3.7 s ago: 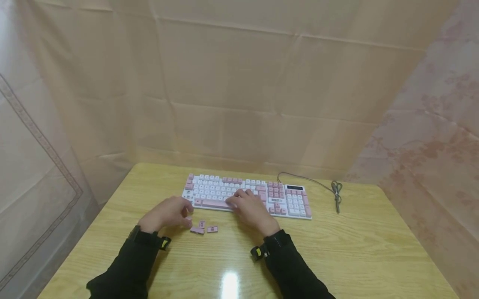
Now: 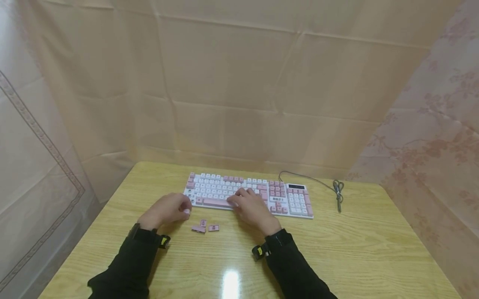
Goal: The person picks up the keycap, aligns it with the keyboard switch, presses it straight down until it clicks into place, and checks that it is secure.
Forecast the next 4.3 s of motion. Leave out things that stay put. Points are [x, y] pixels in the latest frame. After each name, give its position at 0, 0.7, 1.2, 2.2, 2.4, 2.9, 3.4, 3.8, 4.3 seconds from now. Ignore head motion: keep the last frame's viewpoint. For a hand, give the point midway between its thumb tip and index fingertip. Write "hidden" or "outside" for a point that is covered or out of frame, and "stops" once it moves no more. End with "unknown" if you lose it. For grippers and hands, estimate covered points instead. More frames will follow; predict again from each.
medium pink keycap: [187, 211] [187, 194] [187, 193] stops
left hand: [190, 213] [189, 201] [189, 199] [187, 199] [187, 199] [187, 200] [192, 200] [203, 217] [201, 225]

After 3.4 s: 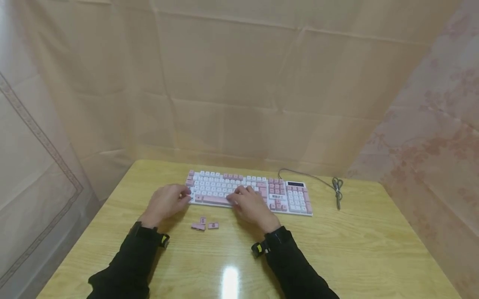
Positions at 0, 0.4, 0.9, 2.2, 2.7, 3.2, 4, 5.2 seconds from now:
long pink keycap: [198, 227] [198, 227] [200, 229] [192, 222] [194, 220] [196, 218] [193, 192] [191, 192]
left hand: [191, 198] [202, 215] [201, 223] [194, 221] [197, 222] [199, 219] [197, 194] [193, 192]

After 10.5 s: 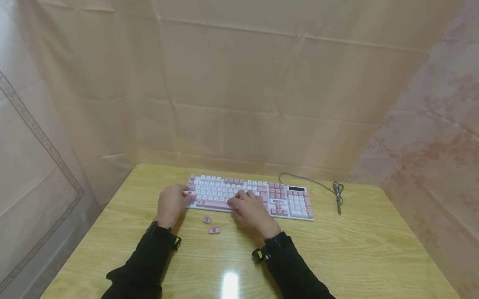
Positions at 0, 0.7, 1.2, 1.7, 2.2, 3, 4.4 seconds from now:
left hand: [193, 193] [193, 198] [192, 198] [191, 199] [193, 199] [214, 211] [207, 223]

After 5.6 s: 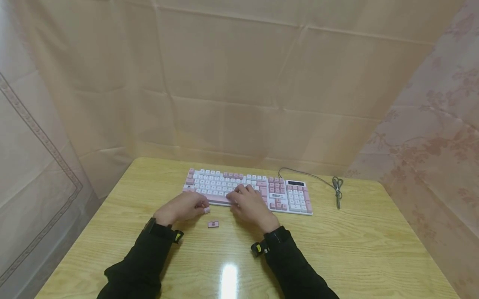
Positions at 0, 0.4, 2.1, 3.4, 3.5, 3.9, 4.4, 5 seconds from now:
small pink keycap: [207, 210] [206, 214] [209, 217] [205, 209] [203, 207] [198, 197] [192, 194] [192, 196]
left hand: [209, 211] [210, 210] [211, 218] [206, 211] [205, 210] [200, 199] [194, 195] [194, 196]

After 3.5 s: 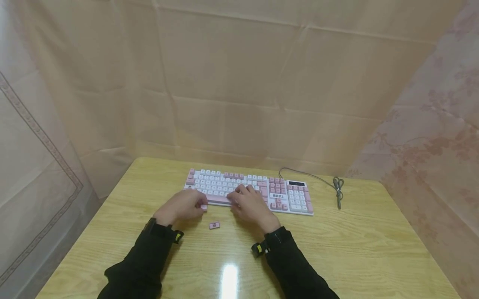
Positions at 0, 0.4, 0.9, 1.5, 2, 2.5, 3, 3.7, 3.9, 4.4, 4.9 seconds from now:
small pink keycap: [204, 207] [198, 198] [192, 194] [193, 196] [193, 196] [192, 196] [192, 196] [193, 197] hidden hidden hidden
left hand: [206, 210] [201, 199] [195, 195] [194, 196] [194, 196] [193, 197] [195, 197] [195, 197] [192, 198] [189, 202] unknown

